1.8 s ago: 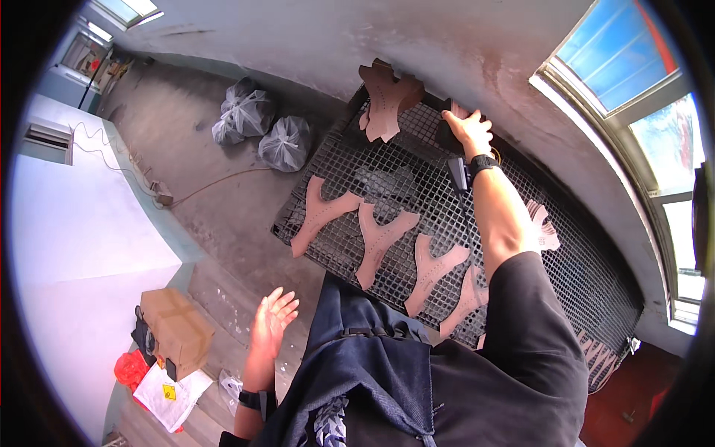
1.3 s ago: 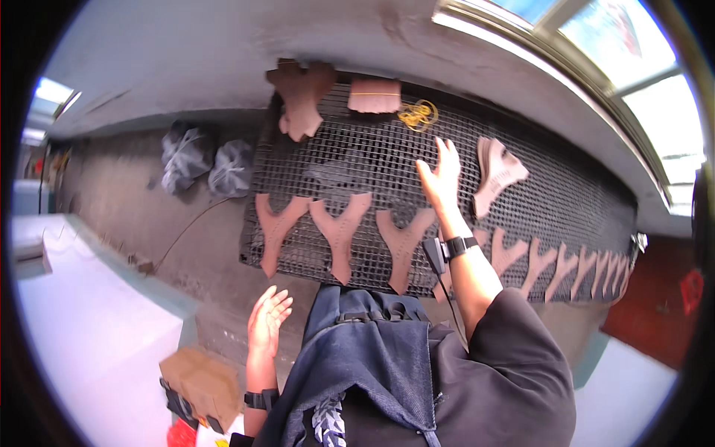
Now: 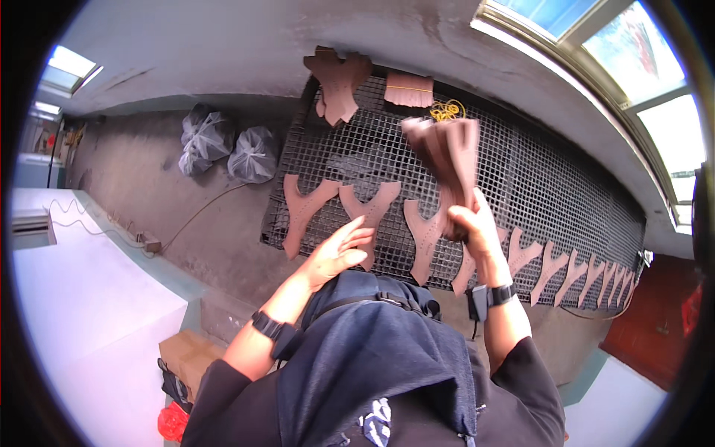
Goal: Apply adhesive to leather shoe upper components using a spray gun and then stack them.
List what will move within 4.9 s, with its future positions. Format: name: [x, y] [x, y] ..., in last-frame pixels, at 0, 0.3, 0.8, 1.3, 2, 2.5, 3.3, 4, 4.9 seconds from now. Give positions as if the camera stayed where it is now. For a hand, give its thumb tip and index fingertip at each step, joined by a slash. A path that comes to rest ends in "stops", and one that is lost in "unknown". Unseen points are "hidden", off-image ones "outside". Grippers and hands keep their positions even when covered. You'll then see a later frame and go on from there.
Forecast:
stack of Y-shaped leather pieces: [449, 165] [335, 206] [269, 233] [276, 238] [329, 226] [336, 220] [270, 256] [281, 256] [296, 270]
Y-shaped leather piece: [366, 212] [366, 212] [367, 220] [362, 239] hidden hidden [366, 234] stops
Y-shaped leather piece: hidden hidden hidden hidden hidden hidden [421, 153] [473, 153] [434, 216]
left hand: [362, 255]/[362, 219] [352, 236]/[371, 211] [277, 254]/[296, 229] [286, 260]/[305, 239] [339, 242]/[340, 222] [338, 235]/[337, 214] [283, 266]/[294, 256] [291, 268]/[301, 260] [305, 284]/[317, 274]
right hand: [452, 206]/[456, 187] [359, 247]/[363, 228] [378, 219]/[382, 182] [376, 239]/[381, 206] [355, 220]/[349, 215] [361, 224]/[356, 217] [416, 158]/[420, 158] [469, 160]/[469, 158] [441, 227]/[441, 214]

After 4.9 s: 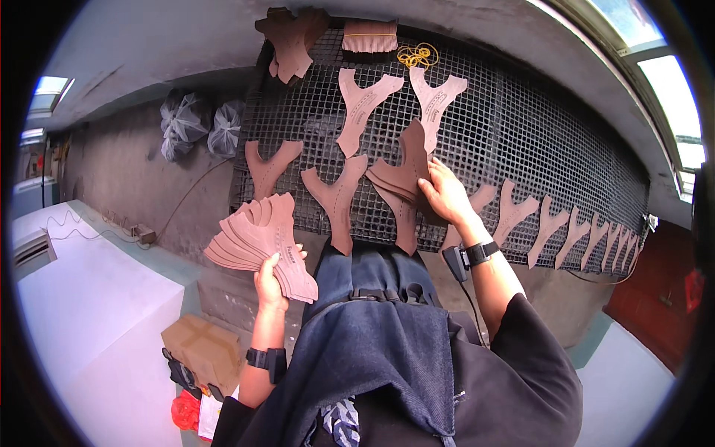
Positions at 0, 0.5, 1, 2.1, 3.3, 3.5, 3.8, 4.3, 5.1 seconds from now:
stack of Y-shaped leather pieces: [263, 240] [269, 261] [306, 255] [315, 298] [461, 307] [482, 320] [513, 309] [542, 282] [524, 317]
Y-shaped leather piece: hidden hidden [483, 126] [492, 113] stops
Y-shaped leather piece: hidden hidden hidden [521, 129] [536, 127] stops
Y-shaped leather piece: [409, 170] [447, 156] [503, 120] [534, 124] [569, 140] stops
Y-shaped leather piece: hidden hidden hidden hidden hidden hidden hidden [612, 219] [611, 170]
left hand: [275, 254]/[289, 243] [282, 274]/[293, 260] [318, 266]/[328, 247] [328, 305]/[328, 286] [481, 320]/[470, 298] [494, 334]/[488, 309] [520, 320]/[514, 303] [551, 287]/[553, 278] [533, 317]/[529, 306]
right hand: [422, 182]/[421, 168] [449, 164]/[450, 160] [502, 120]/[496, 121] [535, 130]/[536, 130] [496, 296]/[478, 282] [509, 304]/[492, 293] [543, 291]/[526, 281] [598, 206]/[587, 197] [604, 163]/[601, 157]

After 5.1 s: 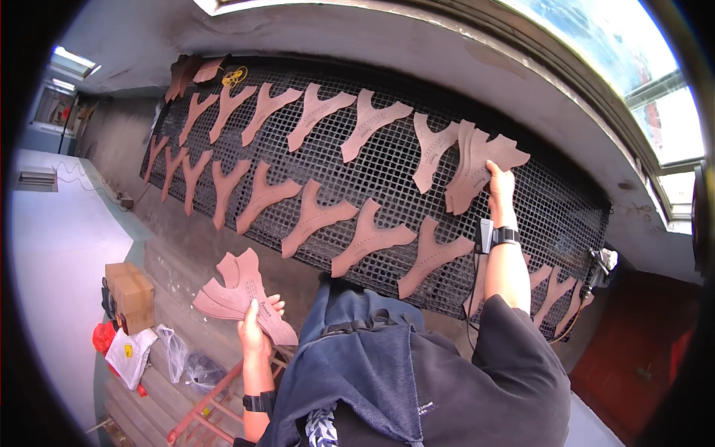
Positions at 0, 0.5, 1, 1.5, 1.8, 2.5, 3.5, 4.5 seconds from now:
stack of Y-shaped leather pieces: [240, 294] [252, 296] [257, 310] [301, 354] [342, 380] [397, 388] [466, 333] hidden
Y-shaped leather piece: [483, 163] [502, 175] [528, 188] [555, 203] [559, 208] stops
Y-shaped leather piece: hidden hidden hidden hidden hidden hidden [523, 346] [584, 234]
left hand: [253, 301]/[267, 295] [264, 302]/[277, 298] [269, 317]/[282, 312] [311, 358]/[321, 347] [352, 383]/[362, 374] [409, 389]/[415, 378] [479, 348]/[473, 333] unknown
right hand: [487, 161]/[488, 156] [510, 169]/[509, 170] [540, 186]/[542, 190] [575, 197]/[586, 201] [541, 212]/[551, 196] [506, 211]/[514, 183] [511, 327]/[505, 329] [544, 257]/[557, 238]

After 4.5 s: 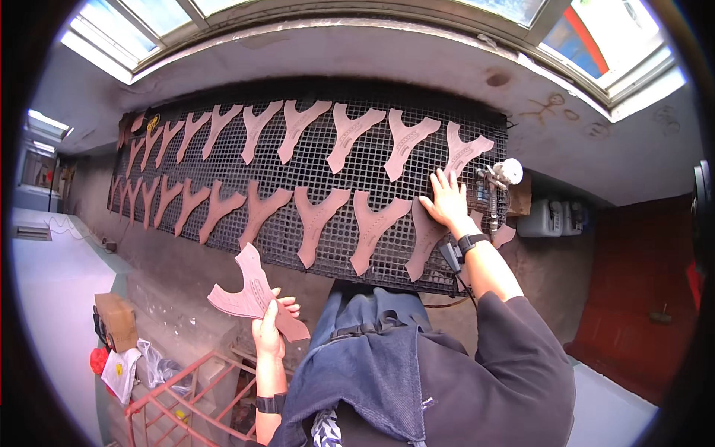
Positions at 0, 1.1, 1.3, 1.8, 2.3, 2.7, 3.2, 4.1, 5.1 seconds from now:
stack of Y-shaped leather pieces: hidden [282, 348] [301, 355] [320, 354] [324, 352] [355, 360] [386, 321] [260, 285] [296, 252]
spray gun with hose: [502, 177] [502, 177] [502, 177] [502, 177] [502, 177] [495, 170] [502, 171] [533, 214] [505, 128]
right hand: [421, 198]/[433, 173] [378, 324]/[380, 305] [375, 347]/[377, 327] [424, 347]/[426, 330] [495, 208]/[504, 196] [475, 174]/[473, 171] [474, 159]/[471, 171] [524, 202]/[516, 220] [484, 141]/[486, 144]

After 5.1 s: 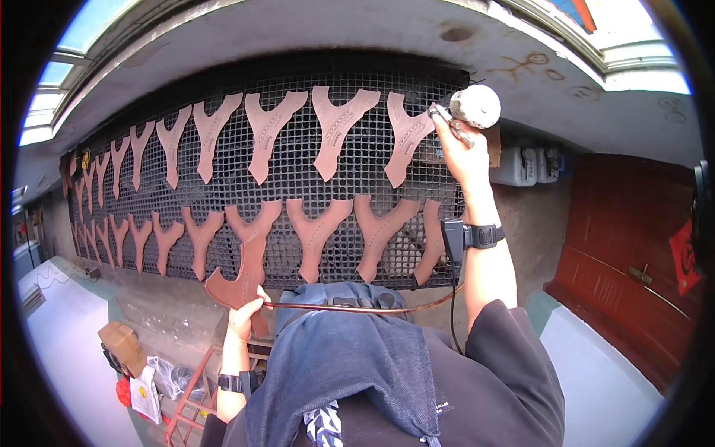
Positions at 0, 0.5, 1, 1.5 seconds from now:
spray gun with hose: [467, 114] [486, 103] [439, 105] [418, 202]
right hand: [437, 121]/[441, 121] [457, 105]/[460, 106] [414, 121]/[420, 123] [396, 217]/[401, 209]

